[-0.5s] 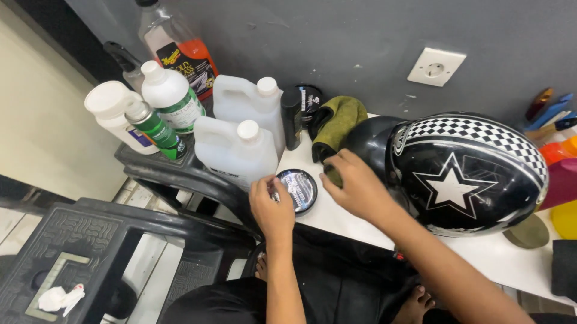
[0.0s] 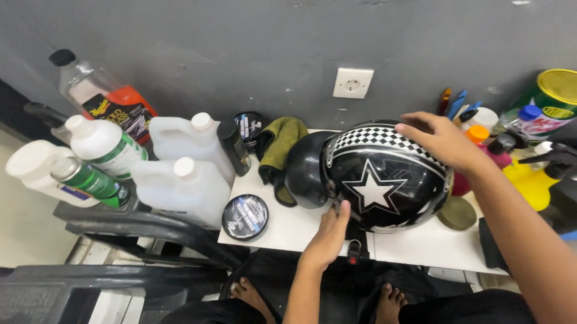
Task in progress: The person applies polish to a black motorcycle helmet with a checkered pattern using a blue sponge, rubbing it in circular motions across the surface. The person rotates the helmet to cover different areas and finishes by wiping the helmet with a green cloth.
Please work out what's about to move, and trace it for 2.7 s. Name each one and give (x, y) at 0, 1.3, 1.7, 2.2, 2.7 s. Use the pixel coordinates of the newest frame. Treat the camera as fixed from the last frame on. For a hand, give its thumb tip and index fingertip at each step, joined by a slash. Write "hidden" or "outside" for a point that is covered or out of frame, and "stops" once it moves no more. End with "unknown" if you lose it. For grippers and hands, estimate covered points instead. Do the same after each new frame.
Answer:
black checkered helmet with star: (377, 178) (385, 175) (385, 174) (361, 165) (359, 161)
green microfiber cloth: (279, 146) (297, 126) (298, 88) (306, 110) (313, 117)
left hand: (345, 200)/(336, 201) (286, 98)/(280, 98) (258, 43)/(263, 58) (282, 51)/(301, 57) (315, 79)/(308, 77)
right hand: (398, 126)/(400, 118) (407, 122)/(405, 125) (391, 186)/(378, 121) (342, 134)/(364, 109) (348, 171)/(362, 109)

